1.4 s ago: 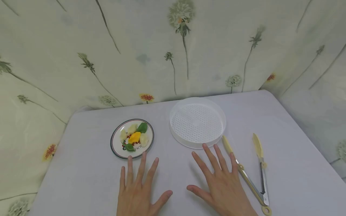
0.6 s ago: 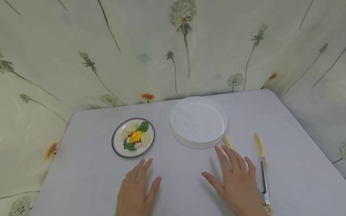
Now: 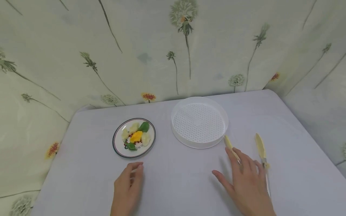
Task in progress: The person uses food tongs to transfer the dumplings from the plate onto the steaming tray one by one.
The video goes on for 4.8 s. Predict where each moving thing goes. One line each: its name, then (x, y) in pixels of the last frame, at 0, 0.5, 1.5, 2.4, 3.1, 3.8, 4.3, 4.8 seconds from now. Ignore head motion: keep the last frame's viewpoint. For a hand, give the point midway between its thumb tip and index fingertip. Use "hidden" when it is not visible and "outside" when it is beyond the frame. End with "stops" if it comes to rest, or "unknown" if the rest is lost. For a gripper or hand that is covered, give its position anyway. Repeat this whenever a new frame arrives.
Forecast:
yellow-tipped metal food tongs: (258, 162) (258, 162) (252, 164) (253, 160) (252, 154) (210, 158) (185, 158) (173, 149)
left hand: (150, 162) (141, 156) (137, 155) stops
right hand: (225, 158) (239, 158) (258, 164) (262, 165) (261, 157) (221, 161) (198, 161) (184, 153)

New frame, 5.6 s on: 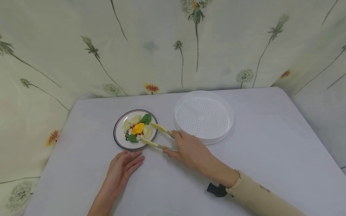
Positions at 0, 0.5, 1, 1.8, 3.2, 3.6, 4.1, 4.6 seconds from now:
yellow-tipped metal food tongs: (168, 142) (166, 139) (170, 138) (182, 130) (196, 127) (177, 133) (161, 143) (153, 146)
pale white dumpling: (148, 131) (148, 130) (151, 130) (161, 120) (191, 121) stops
right hand: (176, 144) (174, 141) (177, 141) (189, 133) (201, 131) (184, 138) (169, 145) (162, 148)

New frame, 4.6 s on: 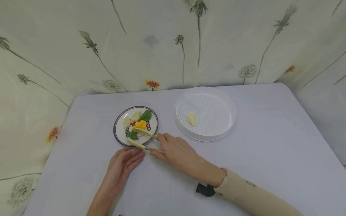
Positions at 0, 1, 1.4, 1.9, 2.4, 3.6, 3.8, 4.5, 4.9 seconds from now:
yellow-tipped metal food tongs: (154, 144) (164, 135) (185, 123) (202, 120) (201, 121) (158, 133) (158, 135) (157, 136) (165, 131)
green dumpling: (133, 136) (142, 124) (163, 109) (182, 104) (185, 118) stops
right hand: (163, 146) (172, 138) (192, 127) (208, 124) (207, 124) (166, 135) (166, 136) (166, 139) (173, 133)

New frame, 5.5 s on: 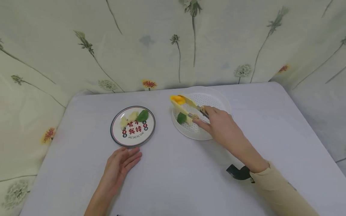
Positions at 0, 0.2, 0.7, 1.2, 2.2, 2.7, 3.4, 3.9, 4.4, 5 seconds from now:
yellow-tipped metal food tongs: (198, 113) (203, 114) (202, 114) (179, 120) (158, 123) (156, 123) (165, 124) (165, 124) (162, 125) (172, 121)
orange-yellow dumpling: (178, 100) (184, 101) (187, 108) stops
green dumpling: (143, 116) (143, 116) (143, 116) (143, 116) (143, 116) (139, 117) (143, 115) (144, 116) (142, 118) (149, 110)
right hand: (205, 118) (209, 119) (208, 118) (186, 125) (167, 125) (165, 126) (171, 127) (173, 127) (170, 129) (179, 125)

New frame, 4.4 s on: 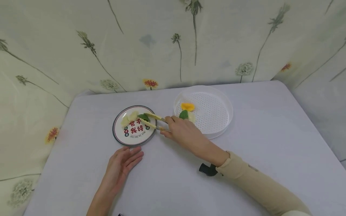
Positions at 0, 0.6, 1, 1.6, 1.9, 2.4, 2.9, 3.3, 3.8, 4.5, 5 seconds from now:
yellow-tipped metal food tongs: (163, 124) (173, 120) (205, 109) (207, 110) (190, 117) (159, 122) (151, 120) (150, 120) (150, 122) (159, 122) (186, 111)
green dumpling: (144, 117) (151, 109) (184, 94) (193, 101) stops
pale white dumpling: (133, 116) (133, 116) (133, 116) (133, 116) (133, 116) (133, 116) (133, 116) (133, 116) (133, 119) (138, 119) (164, 104)
right hand: (171, 128) (180, 123) (210, 113) (212, 113) (195, 120) (167, 124) (160, 123) (159, 122) (160, 124) (167, 124) (194, 115)

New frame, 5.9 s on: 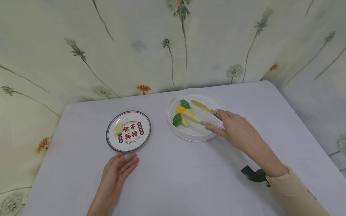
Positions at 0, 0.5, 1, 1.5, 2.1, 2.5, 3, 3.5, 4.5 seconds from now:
yellow-tipped metal food tongs: (212, 119) (201, 117) (170, 125) (141, 131) (136, 133) (138, 132) (154, 126) (187, 122) (223, 120)
pale white dumpling: (118, 128) (118, 128) (118, 128) (118, 128) (118, 129) (119, 127) (134, 119) (164, 111) (201, 110)
right hand: (218, 122) (206, 121) (177, 129) (150, 132) (145, 134) (147, 133) (163, 129) (194, 123) (228, 125)

